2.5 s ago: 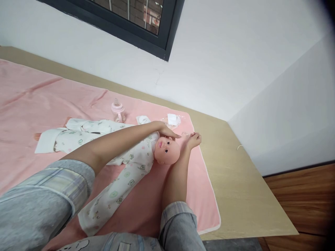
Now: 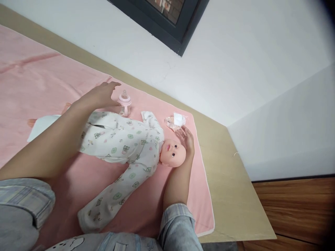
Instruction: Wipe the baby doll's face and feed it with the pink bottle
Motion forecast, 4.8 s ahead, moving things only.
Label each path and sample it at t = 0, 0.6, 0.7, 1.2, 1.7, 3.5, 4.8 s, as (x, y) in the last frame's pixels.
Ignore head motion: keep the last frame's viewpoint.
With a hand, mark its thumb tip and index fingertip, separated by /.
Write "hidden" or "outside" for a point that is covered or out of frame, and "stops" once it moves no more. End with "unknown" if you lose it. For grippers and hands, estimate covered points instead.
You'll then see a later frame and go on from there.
white folded wipe: (178, 119) (178, 119) (178, 119) (180, 121) (170, 124) (164, 147) (166, 141)
right hand: (186, 129)/(185, 126) (185, 129)/(183, 126) (186, 128)/(182, 125) (194, 129)/(187, 125) (197, 141)/(179, 124) (179, 130)/(176, 126) (177, 131)/(174, 126)

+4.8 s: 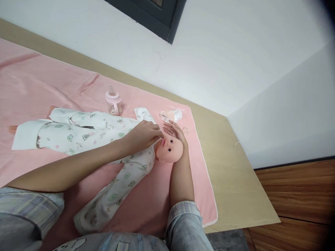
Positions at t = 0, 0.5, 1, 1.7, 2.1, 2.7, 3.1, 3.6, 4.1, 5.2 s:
white folded wipe: (162, 137) (163, 136) (163, 143) (165, 135) (158, 142) (159, 141) (161, 138) (161, 136) (162, 141) (160, 129)
left hand: (158, 136)/(162, 140) (160, 134)/(162, 139) (157, 140)/(163, 146) (157, 138)/(164, 141) (159, 141)/(159, 145) (157, 140)/(157, 145) (158, 137)/(159, 141) (158, 135)/(161, 139) (162, 139)/(165, 144) (161, 130)/(164, 129)

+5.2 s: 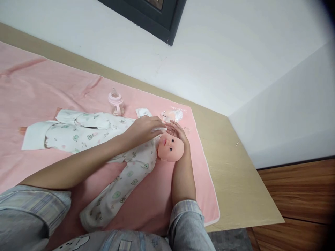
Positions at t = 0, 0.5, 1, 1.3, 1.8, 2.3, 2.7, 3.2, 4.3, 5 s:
pink baby bottle: (116, 102) (116, 102) (116, 102) (116, 102) (116, 102) (116, 103) (115, 99) (142, 102) (178, 114) (192, 128)
clear bottle cap: (187, 130) hidden hidden hidden hidden (187, 130) (188, 131) (186, 111) (196, 109) (199, 123)
white folded wipe: (161, 129) (155, 123) (178, 124) (177, 114) (171, 114) stops
left hand: (162, 129)/(165, 129) (159, 132)/(163, 118) (133, 94)/(132, 84) (109, 77)/(109, 73) (113, 90)/(107, 80) (115, 108)/(117, 94) (116, 101)/(112, 90) (143, 112)/(143, 86) (152, 128)/(155, 117) (119, 160)/(128, 171)
right hand: (174, 125)/(171, 120) (166, 123)/(161, 121) (182, 123)/(179, 119) (180, 117)/(180, 112) (185, 118)/(184, 114) (182, 131)/(191, 124) (185, 129)/(194, 125) (181, 115)/(192, 102) (181, 115)/(207, 99) (192, 127)/(207, 120)

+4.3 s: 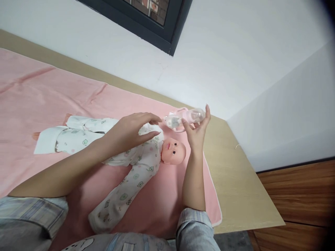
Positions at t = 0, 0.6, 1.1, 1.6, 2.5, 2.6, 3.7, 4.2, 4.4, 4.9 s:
pink baby bottle: (181, 119) (193, 132) (194, 132) (194, 132) (194, 132) (194, 132) (194, 132) (194, 131) (194, 131) (193, 121)
clear bottle cap: (198, 115) (200, 127) (201, 127) (201, 127) (201, 127) (201, 127) (201, 127) (201, 126) (201, 127) (205, 117)
left hand: (158, 133)/(161, 123) (127, 162)/(137, 173) unknown
right hand: (184, 120)/(207, 106) (193, 131)/(207, 124) (195, 129)/(206, 127) (204, 134)/(212, 134) (204, 135)/(210, 134) (206, 138)/(210, 137) (212, 126)/(209, 123) (194, 129)/(205, 120) (194, 129)/(205, 122) (195, 119)/(210, 110)

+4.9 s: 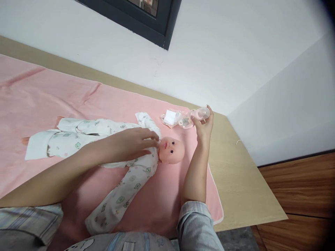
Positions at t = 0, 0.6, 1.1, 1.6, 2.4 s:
pink baby bottle: (191, 119) (146, 119) (134, 108) (111, 104) (106, 107)
clear bottle cap: (203, 114) (155, 116) (189, 112) (189, 132) (190, 132)
left hand: (150, 149)/(158, 148) (148, 127)/(149, 106) (132, 114)/(138, 98) (115, 110)/(106, 93) (112, 109)/(93, 83)
right hand: (193, 117)/(208, 106) (141, 123)/(161, 100) (176, 113)/(193, 101) (185, 130)/(194, 127) (187, 129)/(196, 127)

